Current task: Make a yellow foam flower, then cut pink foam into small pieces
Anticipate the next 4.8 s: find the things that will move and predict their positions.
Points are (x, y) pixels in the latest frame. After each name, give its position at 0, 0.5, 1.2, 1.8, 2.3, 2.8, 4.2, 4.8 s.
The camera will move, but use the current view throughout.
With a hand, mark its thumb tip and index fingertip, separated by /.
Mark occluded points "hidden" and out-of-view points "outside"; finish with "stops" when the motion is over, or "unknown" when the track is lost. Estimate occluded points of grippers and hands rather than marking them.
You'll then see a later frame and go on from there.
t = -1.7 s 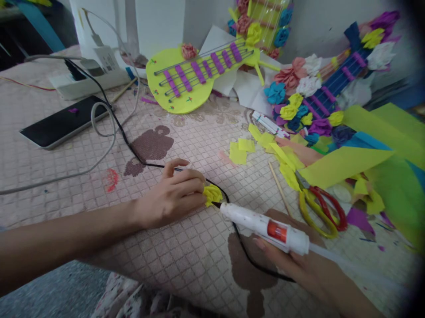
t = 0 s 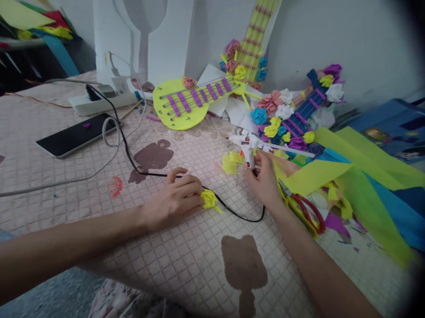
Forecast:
left hand: (203, 203)/(203, 206) (204, 204)/(204, 206) (206, 205)/(204, 207) (207, 204)/(205, 206) (207, 204)/(203, 204) (206, 203)/(208, 202) (205, 202)/(208, 198) (206, 202)/(213, 191)
right hand: (245, 169)/(254, 152) (249, 166)/(255, 154) (215, 213)/(214, 204) (215, 209)/(213, 204) (214, 208)/(214, 205) (214, 209)/(214, 205) (215, 208)/(212, 192) (215, 207)/(213, 190)

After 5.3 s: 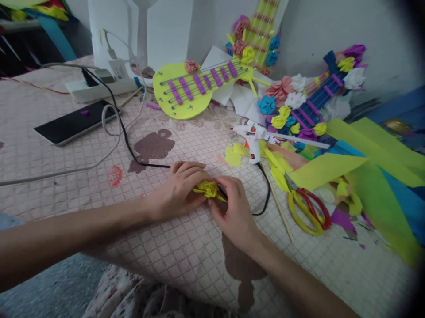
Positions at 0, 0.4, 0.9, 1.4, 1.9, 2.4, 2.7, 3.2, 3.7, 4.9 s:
yellow foam flower: (209, 189) (210, 189) (210, 189) (210, 191) (222, 199) (225, 198) (222, 202) stops
thin wooden stick: (280, 211) (280, 211) (280, 211) (294, 205) (299, 188) (276, 194) (267, 202) (258, 203) stops
left hand: (205, 194)/(214, 183) (202, 194)/(212, 184) (202, 195)/(212, 184) (202, 196)/(212, 186) (215, 203)/(228, 193) (217, 201)/(230, 194) (214, 202)/(228, 196) (210, 210)/(229, 194) (214, 215)/(231, 197) (213, 204)/(229, 193)
right hand: (216, 200)/(214, 181) (239, 188)/(238, 175) (278, 189)/(277, 187) (289, 198)/(283, 186) (272, 184)/(263, 178) (263, 197)/(253, 190) (258, 205)/(246, 197) (254, 206)/(243, 199) (254, 206)/(243, 197) (252, 208)/(243, 202)

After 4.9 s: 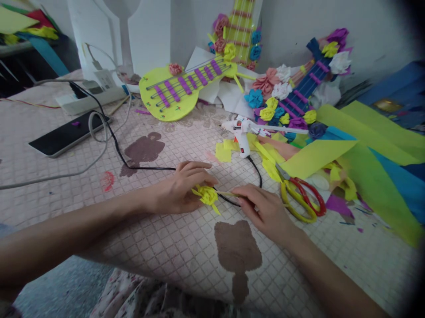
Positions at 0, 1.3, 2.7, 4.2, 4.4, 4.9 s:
yellow foam flower: (208, 195) (211, 185) (211, 193) stops
thin wooden stick: (234, 194) (234, 193) (233, 201) (251, 201) stops
left hand: (202, 200)/(217, 188) (207, 191)/(217, 169) (206, 199)/(221, 177) (198, 206)/(196, 212) (200, 207)/(197, 209) (206, 214)/(203, 214)
right hand: (240, 200)/(231, 196) (232, 194)/(229, 195) (230, 202)/(228, 205) (234, 199)/(230, 200) (235, 199)/(229, 199) (229, 196)/(225, 196)

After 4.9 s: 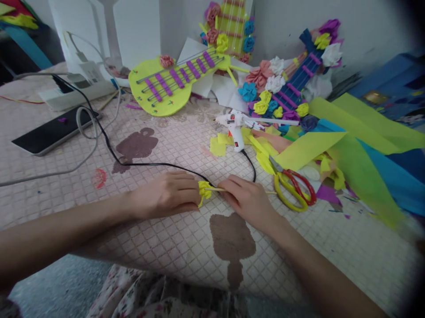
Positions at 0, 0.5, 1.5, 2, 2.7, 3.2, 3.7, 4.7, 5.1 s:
thin wooden stick: (242, 191) (240, 203) (242, 209) (243, 211) (245, 216) stops
left hand: (200, 207)/(197, 207) (198, 202)/(189, 200) (199, 201)/(200, 198) (196, 198)/(204, 200) (205, 203)/(202, 205) (207, 207)/(204, 203) (204, 202)/(198, 206) (201, 204)/(201, 207) (204, 203)/(204, 202)
right hand: (223, 190)/(220, 190) (220, 199)/(217, 200) (216, 204)/(211, 203) (217, 204)/(211, 203) (209, 208)/(211, 207) (212, 205)/(213, 212) (212, 206)/(213, 210) (210, 207)/(210, 207) (211, 207)/(210, 209)

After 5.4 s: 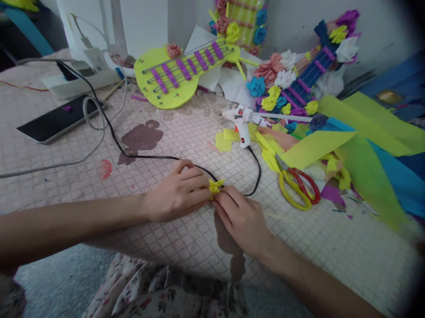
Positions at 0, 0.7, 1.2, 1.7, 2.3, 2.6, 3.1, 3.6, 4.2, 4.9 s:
white hot glue gun: (240, 118) (240, 118) (240, 118) (240, 118) (240, 118) (240, 118) (256, 127) (253, 200) (238, 202) (236, 200)
yellow foam flower: (214, 187) (214, 188) (215, 188) (212, 189) (209, 187) (198, 187) stops
thin wooden stick: (251, 210) (251, 211) (251, 211) (249, 213) (285, 187) (265, 172) stops
left hand: (209, 196)/(207, 199) (210, 195)/(208, 198) (210, 195)/(207, 198) (207, 193)/(203, 198) (201, 191)/(203, 195) (187, 193)/(193, 198) (185, 192)/(189, 196) (183, 193)/(189, 198) stops
right hand: (216, 201)/(215, 202) (216, 201)/(216, 202) (217, 200)/(217, 204) (234, 208)/(236, 213) (273, 172)/(273, 171) (253, 150)/(258, 141) (246, 144)/(254, 155) (247, 218)/(243, 219) (239, 216)/(241, 221) (238, 216)/(238, 216)

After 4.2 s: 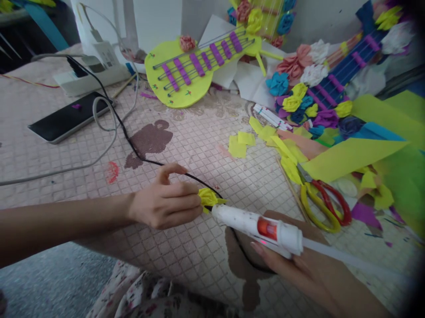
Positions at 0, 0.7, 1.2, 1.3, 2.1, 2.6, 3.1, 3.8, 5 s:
white hot glue gun: (260, 229) (257, 226) (260, 228) (264, 231) (294, 191) (264, 127) stops
left hand: (193, 208)/(198, 212) (192, 208)/(198, 214) (192, 207)/(199, 213) (192, 207)/(199, 213) (197, 204)/(198, 210) (199, 202)/(201, 207) (200, 202)/(202, 204) (204, 203)/(204, 202) (202, 201)/(210, 190)
right hand: (257, 241)/(260, 246) (257, 240)/(255, 239) (258, 240)/(268, 252) (260, 241)/(269, 252) (275, 206)/(275, 211) (256, 139)/(259, 142) (265, 147)/(271, 135) (236, 194)/(235, 181) (215, 205)/(211, 191)

